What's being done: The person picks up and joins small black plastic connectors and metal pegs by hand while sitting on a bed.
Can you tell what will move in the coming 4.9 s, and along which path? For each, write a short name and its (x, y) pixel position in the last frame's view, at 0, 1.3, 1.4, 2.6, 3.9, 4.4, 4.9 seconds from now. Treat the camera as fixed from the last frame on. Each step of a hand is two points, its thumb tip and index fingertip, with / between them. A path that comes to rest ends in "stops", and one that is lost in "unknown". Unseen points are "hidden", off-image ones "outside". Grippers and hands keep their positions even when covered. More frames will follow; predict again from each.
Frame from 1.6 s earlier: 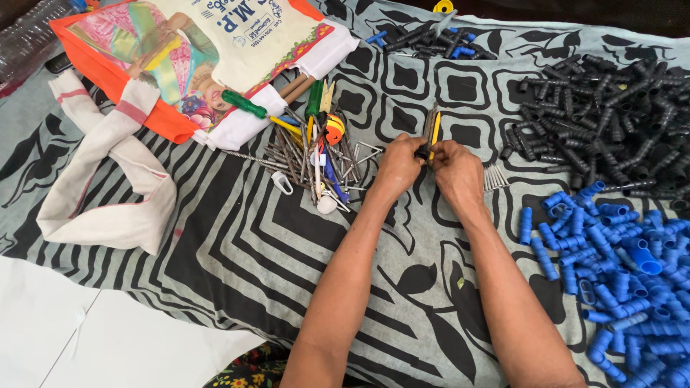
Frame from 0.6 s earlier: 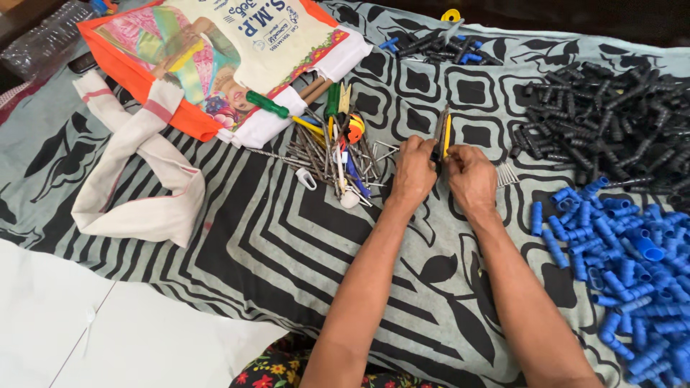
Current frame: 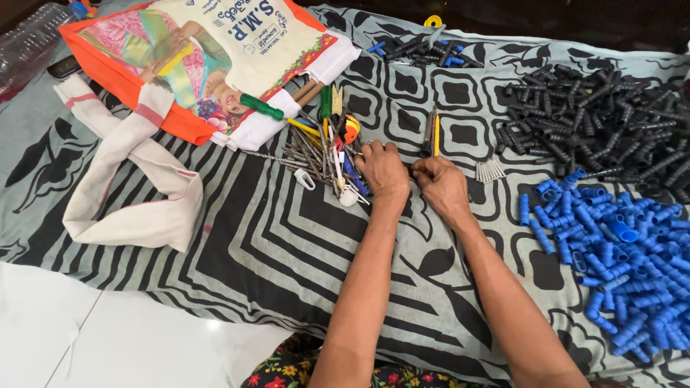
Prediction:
long metal drill bit: hidden (380, 141) (381, 143) (384, 132) (456, 117) (451, 135) (441, 138)
left hand: (395, 159)/(392, 152) (402, 155)/(369, 134) (403, 155)/(370, 134) (388, 133)/(390, 126) (419, 151)/(421, 146) (423, 163)/(420, 144) (422, 172)/(424, 145)
right hand: (418, 174)/(417, 167) (408, 154)/(400, 153) (407, 155)/(399, 153) (417, 155)/(412, 154) (441, 133)/(433, 131) (446, 144)/(443, 148) (433, 165)/(440, 152)

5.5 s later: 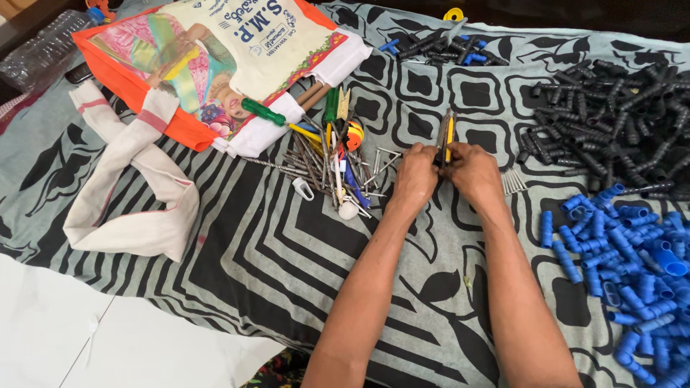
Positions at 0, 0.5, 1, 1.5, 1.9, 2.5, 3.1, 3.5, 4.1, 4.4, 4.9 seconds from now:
silver nail: hidden hidden hidden hidden (394, 156) (401, 170) (409, 165) (418, 168) hidden hidden hidden
left hand: (433, 168)/(436, 150) (427, 161)/(436, 141) (418, 157)/(422, 139) (420, 160)/(427, 143) (385, 157)/(393, 136) (390, 159)/(399, 154) (398, 169)/(413, 140) (407, 172)/(423, 152) (423, 181)/(437, 172) (427, 184)/(436, 177) (430, 183)/(437, 178)
right hand: (446, 169)/(451, 145) (442, 159)/(440, 139) (446, 159)/(444, 139) (439, 162)/(438, 142) (427, 165)/(423, 155) (411, 171)/(406, 157) (413, 176)/(411, 166) (424, 181)/(422, 174) (440, 192)/(444, 190) (441, 192)/(442, 189) (448, 192)/(450, 190)

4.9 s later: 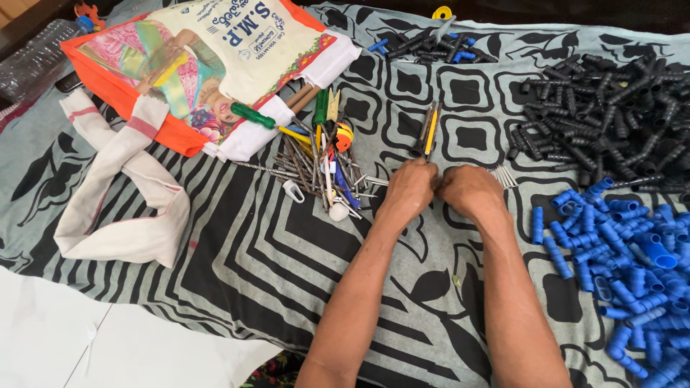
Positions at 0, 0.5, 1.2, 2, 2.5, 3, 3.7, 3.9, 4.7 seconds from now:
silver nail: hidden (451, 182) (482, 170) hidden hidden hidden hidden hidden hidden
left hand: (424, 182)/(431, 178) (440, 187)/(450, 179) (464, 203)/(476, 178) (485, 213)/(482, 184) unknown
right hand: (442, 191)/(444, 189) (452, 183)/(461, 185) (486, 180)/(489, 177) (520, 179)/(521, 176) (513, 177)/(511, 176) (512, 183)/(513, 183) (508, 191)/(508, 183) (503, 181)/(507, 177) (423, 181)/(420, 177)

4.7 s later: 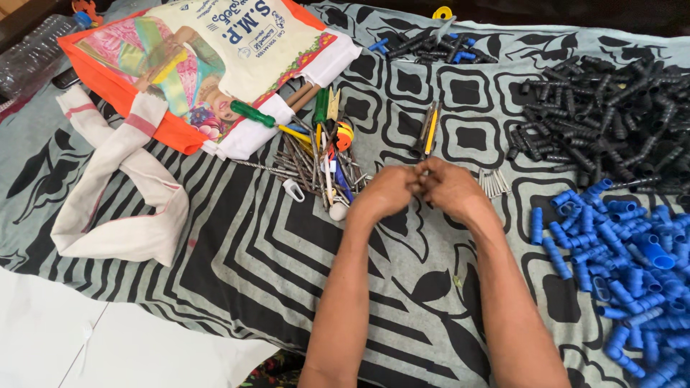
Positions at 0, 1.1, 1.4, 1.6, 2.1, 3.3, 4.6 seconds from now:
silver nail: hidden (410, 194) (409, 191) (410, 192) (415, 198) (437, 182) hidden
left hand: (409, 191)/(418, 186) (401, 191)/(414, 185) (396, 189)/(408, 183) (396, 188)/(406, 182) (405, 194)/(412, 191) (435, 177)/(435, 175) (462, 214)/(486, 179)
right hand: (423, 181)/(420, 177) (416, 199)/(423, 195) (410, 197)/(415, 187) (413, 195)/(414, 188) (424, 203)/(426, 198) (444, 192)/(446, 186) (520, 184)/(509, 184)

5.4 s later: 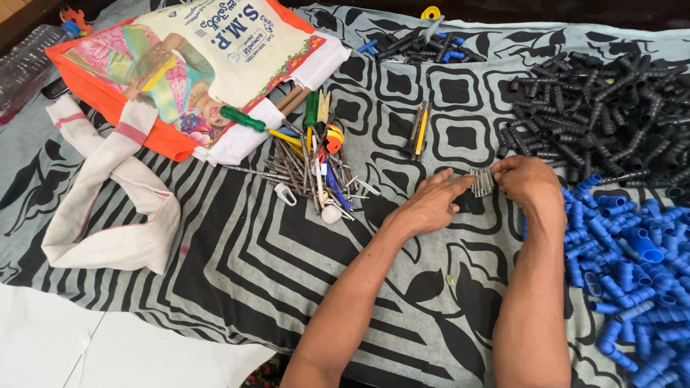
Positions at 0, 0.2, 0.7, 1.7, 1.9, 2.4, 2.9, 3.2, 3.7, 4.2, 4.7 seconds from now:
silver nail: hidden hidden hidden hidden hidden hidden hidden hidden (382, 192) (402, 195) (419, 182)
left hand: (455, 209)/(474, 177) (455, 209)/(473, 177) (456, 210)/(473, 178) (456, 214)/(472, 179) (456, 214)/(472, 180) (455, 214)/(470, 178) (403, 177)/(411, 162) (381, 172)/(388, 161) (374, 176)/(385, 163) (391, 183)/(403, 182) (411, 183)/(424, 173)
right hand: (500, 178)/(494, 174) (496, 178)/(490, 174) (491, 177)/(489, 169) (483, 207)/(480, 167) (485, 204)/(482, 167) (490, 197)/(489, 171) (416, 203)/(413, 194) (383, 202)/(386, 190) (392, 194)/(394, 191) (413, 199)/(413, 193) (430, 191)/(430, 184)

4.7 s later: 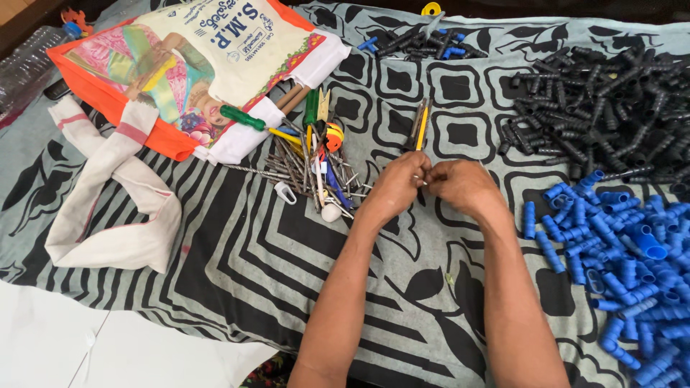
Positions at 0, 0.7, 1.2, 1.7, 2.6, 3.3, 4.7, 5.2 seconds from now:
left hand: (412, 180)/(425, 171) (456, 207)/(473, 181) (456, 207)/(474, 182) (452, 208)/(459, 188) (380, 184)/(383, 182) (384, 183)/(392, 174) (456, 198)/(460, 161) (454, 207)/(465, 182)
right hand: (432, 189)/(431, 182) (480, 180)/(484, 181) (489, 176)/(484, 176) (459, 175)/(458, 178) (391, 197)/(392, 189) (400, 189)/(398, 183) (471, 165)/(470, 161) (492, 162)/(492, 155)

